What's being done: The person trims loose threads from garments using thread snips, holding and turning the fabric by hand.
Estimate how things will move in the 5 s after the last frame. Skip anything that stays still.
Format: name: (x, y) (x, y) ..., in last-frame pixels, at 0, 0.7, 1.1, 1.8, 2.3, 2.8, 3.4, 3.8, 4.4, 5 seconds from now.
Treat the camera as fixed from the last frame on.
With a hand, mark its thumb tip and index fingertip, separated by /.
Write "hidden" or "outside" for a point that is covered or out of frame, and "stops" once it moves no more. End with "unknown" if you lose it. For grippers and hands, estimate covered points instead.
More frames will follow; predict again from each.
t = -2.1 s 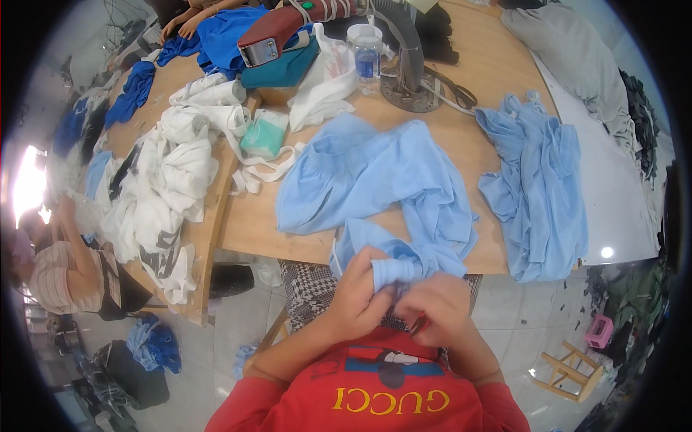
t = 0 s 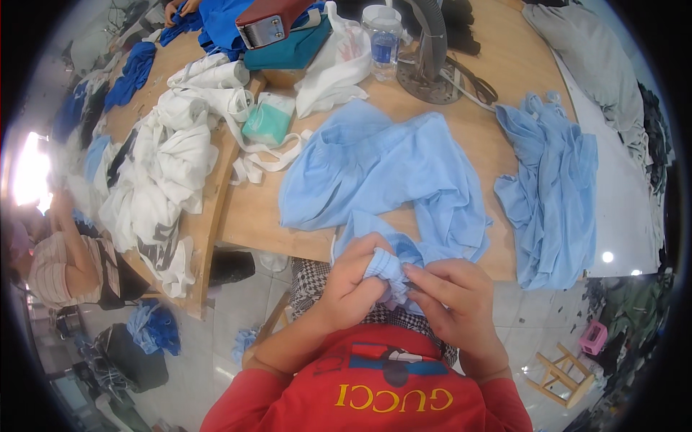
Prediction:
red-handled thread snips: (424, 289) (426, 284) (426, 284) (426, 282) (423, 304) (420, 326) (430, 275) (428, 276) (424, 280) (429, 283)
left hand: (381, 279)/(394, 279) (382, 275)/(396, 275) (383, 276)/(397, 272) (384, 278)/(399, 274) (379, 268)/(393, 264) (381, 264)/(401, 254) (382, 261)/(400, 257) (380, 261)/(399, 257) (380, 268)/(398, 267) (380, 270)/(396, 272)
right hand: (415, 295)/(410, 270) (417, 290)/(413, 260) (418, 289)/(415, 260) (412, 292)/(413, 259) (419, 272)/(416, 255) (399, 292)/(399, 289) (422, 278)/(424, 256) (418, 280)/(421, 258) (415, 285)/(417, 265) (419, 287)/(420, 267)

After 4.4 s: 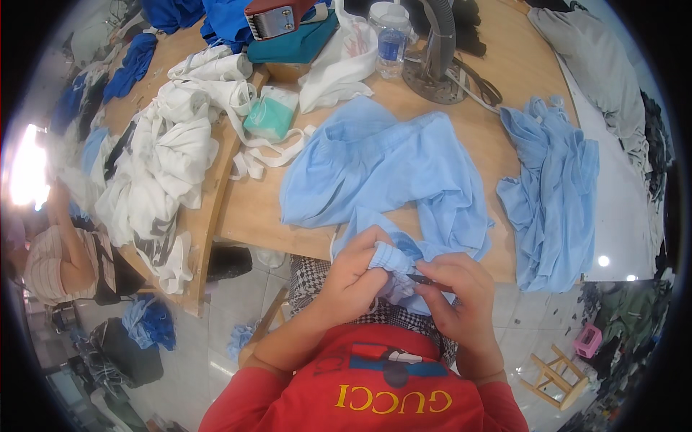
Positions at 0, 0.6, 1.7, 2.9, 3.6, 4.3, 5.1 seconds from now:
light blue drawstring shorts: (404, 244) (404, 246) (409, 248) stops
red-handled thread snips: (429, 282) (434, 285) (450, 288) (465, 250) (435, 283) stops
right hand: (420, 286)/(424, 266) (423, 289)/(426, 269) (426, 285)/(435, 261) (448, 250)/(458, 230) (429, 292)/(435, 273) stops

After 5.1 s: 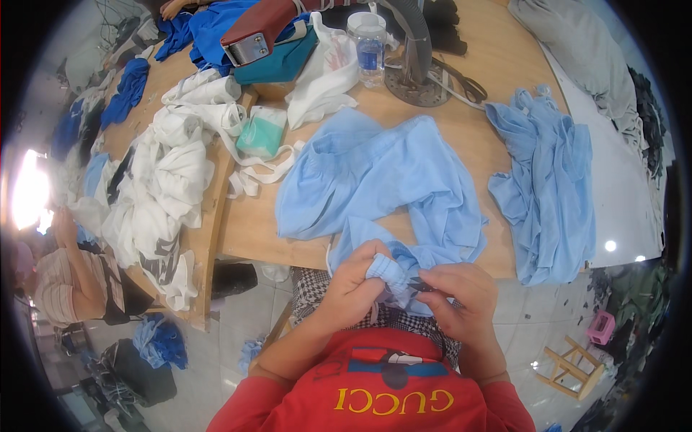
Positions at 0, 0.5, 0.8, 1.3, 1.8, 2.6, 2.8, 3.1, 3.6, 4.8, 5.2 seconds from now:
light blue drawstring shorts: (400, 253) (401, 253) (401, 254) (403, 254) (431, 217) (424, 183) (424, 180) (422, 175) (411, 218) (438, 234) (428, 252)
red-handled thread snips: (426, 288) (423, 285) (423, 285) (446, 288) (464, 222) (447, 189) (442, 191) (445, 194) (454, 196) (465, 265) (488, 260)
left hand: (383, 280)/(397, 280) (383, 279)/(400, 280) (384, 279)/(401, 278) (383, 280)/(401, 278) (440, 293)/(465, 269) (509, 411)/(507, 415) (517, 404)/(518, 406) (509, 417)/(517, 412) (581, 422)/(575, 427) (427, 250)/(433, 225) (406, 272)/(423, 253)
right hand: (418, 295)/(424, 276) (419, 294)/(424, 276) (420, 295)/(425, 276) (418, 298)/(430, 266) (447, 218)/(454, 204) (442, 189)/(452, 181) (437, 189)/(447, 179) (442, 191)/(450, 182) (450, 192)/(460, 183) (445, 257)/(455, 243) (448, 266)/(445, 228)

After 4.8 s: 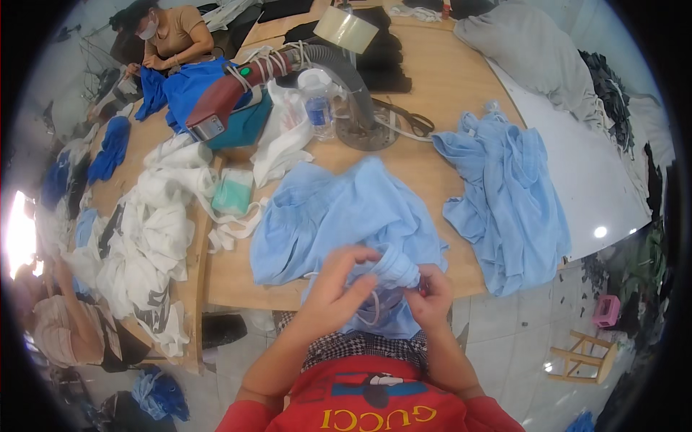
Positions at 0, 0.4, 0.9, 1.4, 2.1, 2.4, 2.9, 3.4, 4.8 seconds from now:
light blue drawstring shorts: (387, 265) (380, 281) (365, 305) (380, 294) (375, 285) (376, 287) (379, 286) (373, 282) (371, 287)
red-handled thread snips: (423, 288) (441, 280) (388, 284) (408, 255) (420, 318) (407, 368) (430, 315) (404, 316) (407, 314)
left hand: (372, 279)/(376, 257) (357, 300)/(373, 282) (356, 332)/(374, 310) (375, 338)/(384, 322) (366, 309)/(374, 297) (368, 309)/(378, 295) (361, 316)/(376, 307) (363, 322)/(377, 309) (370, 318)/(378, 306)
right hand: (403, 284)/(410, 270) (402, 291)/(395, 258) (379, 286)/(371, 293) (386, 253)/(387, 257) (390, 314)/(392, 296) (392, 355)/(378, 349) (398, 308)/(400, 298) (382, 318)/(380, 295) (401, 323)/(400, 299)

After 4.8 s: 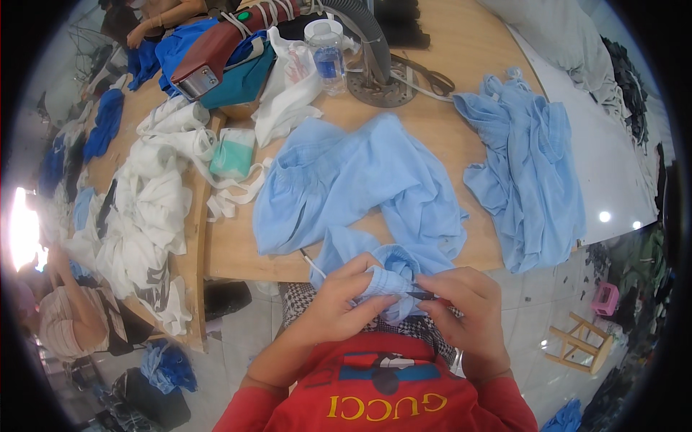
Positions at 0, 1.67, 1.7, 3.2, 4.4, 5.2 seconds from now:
light blue drawstring shorts: (391, 265) (393, 271) (394, 270) (480, 241) (428, 225) (452, 202)
red-handled thread snips: (430, 297) (422, 286) (425, 288) (453, 246) (437, 207) (432, 204)
left hand: (389, 300)/(399, 286) (389, 295)/(395, 282) (388, 295)/(394, 282) (393, 304)/(399, 266) (549, 413)/(535, 416) unknown
right hand: (423, 305)/(425, 281) (408, 297)/(403, 271) (409, 295)/(406, 270) (438, 247)/(434, 221) (435, 208)/(441, 199) (430, 205)/(436, 196)

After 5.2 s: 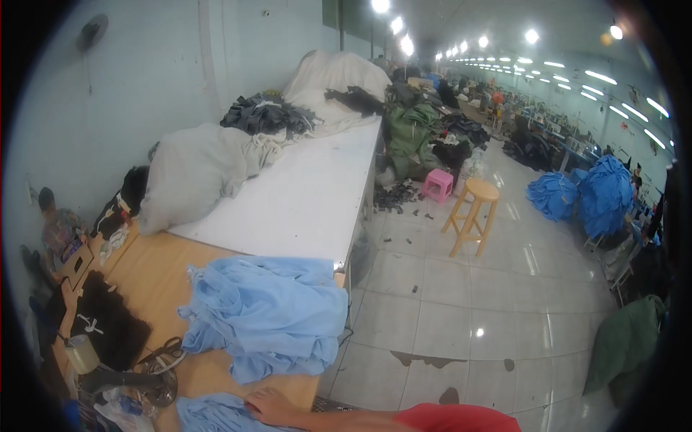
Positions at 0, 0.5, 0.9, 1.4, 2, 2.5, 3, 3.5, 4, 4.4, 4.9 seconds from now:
light blue drawstring shorts: (222, 417) (222, 417) (222, 417) (222, 417) (222, 417) outside outside outside outside outside outside
red-handled thread snips: (253, 407) (244, 408) (249, 407) (255, 410) (264, 392) (266, 400) (238, 385) (220, 419) outside outside outside
left hand: outside (456, 362)/(519, 421) (382, 430)/(410, 426) (346, 420)/(352, 412) unknown
right hand: (252, 410)/(248, 401) (244, 408)/(241, 399) (247, 408)/(247, 402) (250, 408)/(250, 404) (256, 396)/(258, 393) (260, 404)/(258, 404) (228, 394)/(229, 396) outside/(226, 427) outside outside outside

